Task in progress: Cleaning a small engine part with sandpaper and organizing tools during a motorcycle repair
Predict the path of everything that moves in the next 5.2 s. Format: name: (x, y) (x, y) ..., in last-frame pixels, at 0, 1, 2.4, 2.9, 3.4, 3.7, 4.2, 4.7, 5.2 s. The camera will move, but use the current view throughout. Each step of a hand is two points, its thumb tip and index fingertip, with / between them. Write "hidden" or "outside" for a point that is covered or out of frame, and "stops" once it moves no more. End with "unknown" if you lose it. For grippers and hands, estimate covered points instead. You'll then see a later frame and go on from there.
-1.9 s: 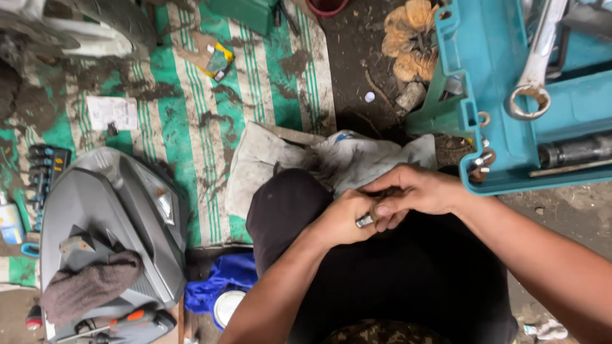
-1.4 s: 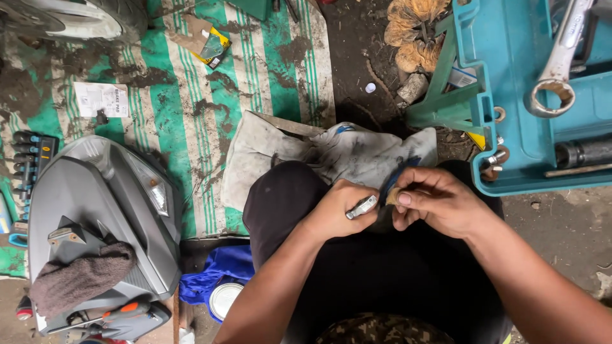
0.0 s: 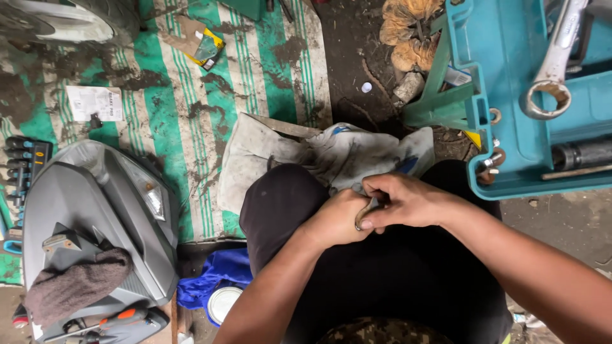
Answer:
small silver metal engine part: (361, 219) (359, 204) (354, 181) (358, 187) (355, 182) (350, 192) (354, 188) (358, 187) (360, 184)
small piece of brown sandpaper: (369, 207) (363, 192) (371, 169) (374, 166) (373, 164) (373, 183) (376, 176) (377, 169) (381, 167)
left hand: (375, 229)/(367, 225) (369, 201)/(366, 193) (367, 189)/(366, 175) (366, 189)/(366, 178) (364, 187)/(364, 181) (364, 185)/(358, 190) (371, 188)/(362, 177) (370, 184)/(368, 174) (370, 189)/(367, 176)
right hand: (367, 221)/(378, 205) (370, 184)/(370, 190) (363, 169)/(361, 180) (363, 159)/(358, 174) (364, 165)/(365, 174) (379, 171)/(376, 174) (370, 180)/(375, 169) (373, 174)/(377, 167) (373, 173)/(372, 168)

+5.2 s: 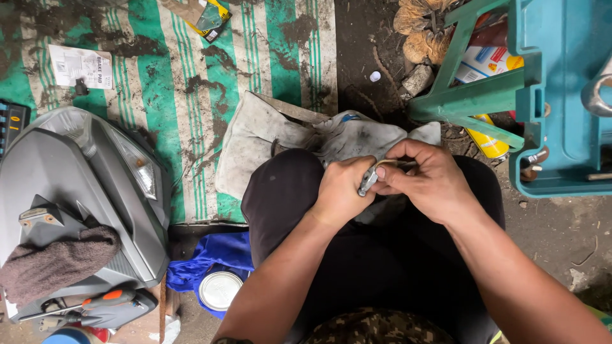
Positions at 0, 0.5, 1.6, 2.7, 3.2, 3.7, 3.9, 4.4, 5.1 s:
small piece of brown sandpaper: (392, 164) (389, 166) (390, 184) (393, 177) (431, 178) (408, 167) (401, 173) (402, 186) (400, 193)
left hand: (377, 186)/(375, 173) (376, 183)/(378, 169) (379, 189)/(379, 180) (379, 188)/(380, 179) (382, 181)/(378, 183) (394, 177)/(388, 173) (390, 174)/(390, 178) (394, 182)/(392, 180) (388, 195)/(379, 183)
right hand: (383, 170)/(382, 166) (383, 168)/(385, 178) (385, 176)/(385, 194) (394, 179)/(394, 189) (433, 181)/(433, 178) (412, 170)/(413, 169) (408, 177)/(410, 163) (401, 184)/(399, 174) (396, 183)/(393, 176)

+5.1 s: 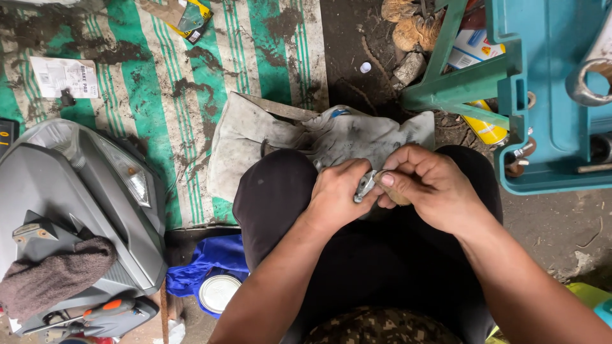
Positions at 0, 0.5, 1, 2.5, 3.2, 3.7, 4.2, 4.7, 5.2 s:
small silver metal engine part: (364, 186) (365, 186) (366, 183) (371, 185) (375, 189) (376, 190) (377, 190) (361, 196) (354, 194)
small piece of brown sandpaper: (390, 189) (389, 192) (385, 191) (383, 194) (385, 196) (384, 200) (389, 202) (412, 213) hidden
left hand: (380, 191)/(369, 179) (375, 190)/(367, 179) (372, 188)/(367, 175) (371, 192)/(376, 174) (370, 192)/(379, 175) (371, 189)/(380, 176) (371, 187)/(378, 178) (375, 185)/(368, 192) (374, 184)/(360, 197)
right hand: (385, 179)/(382, 172) (381, 175)/(379, 177) (381, 171)/(381, 178) (381, 176)/(388, 188) (386, 180)/(389, 191) (387, 182)/(391, 190) (391, 184)/(395, 189) (418, 200)/(415, 205) (379, 169)/(380, 158)

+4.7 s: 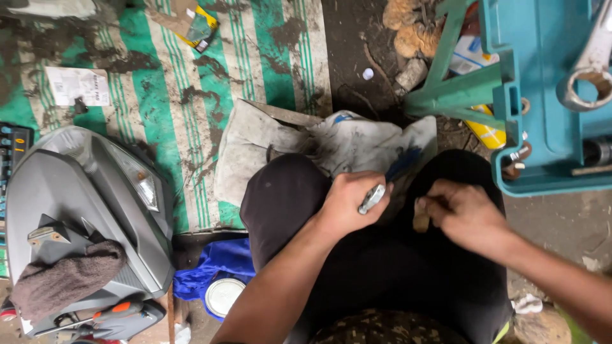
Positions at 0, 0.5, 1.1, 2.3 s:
small silver metal engine part: (372, 198) (366, 196) (367, 183) (397, 253)
left hand: (386, 187)/(380, 195) (386, 186)/(372, 199) (387, 190)/(377, 185) (418, 253)/(418, 254)
right hand: (427, 203)/(424, 208) (388, 172)/(389, 160) (373, 185)/(363, 150) (353, 168)/(345, 125)

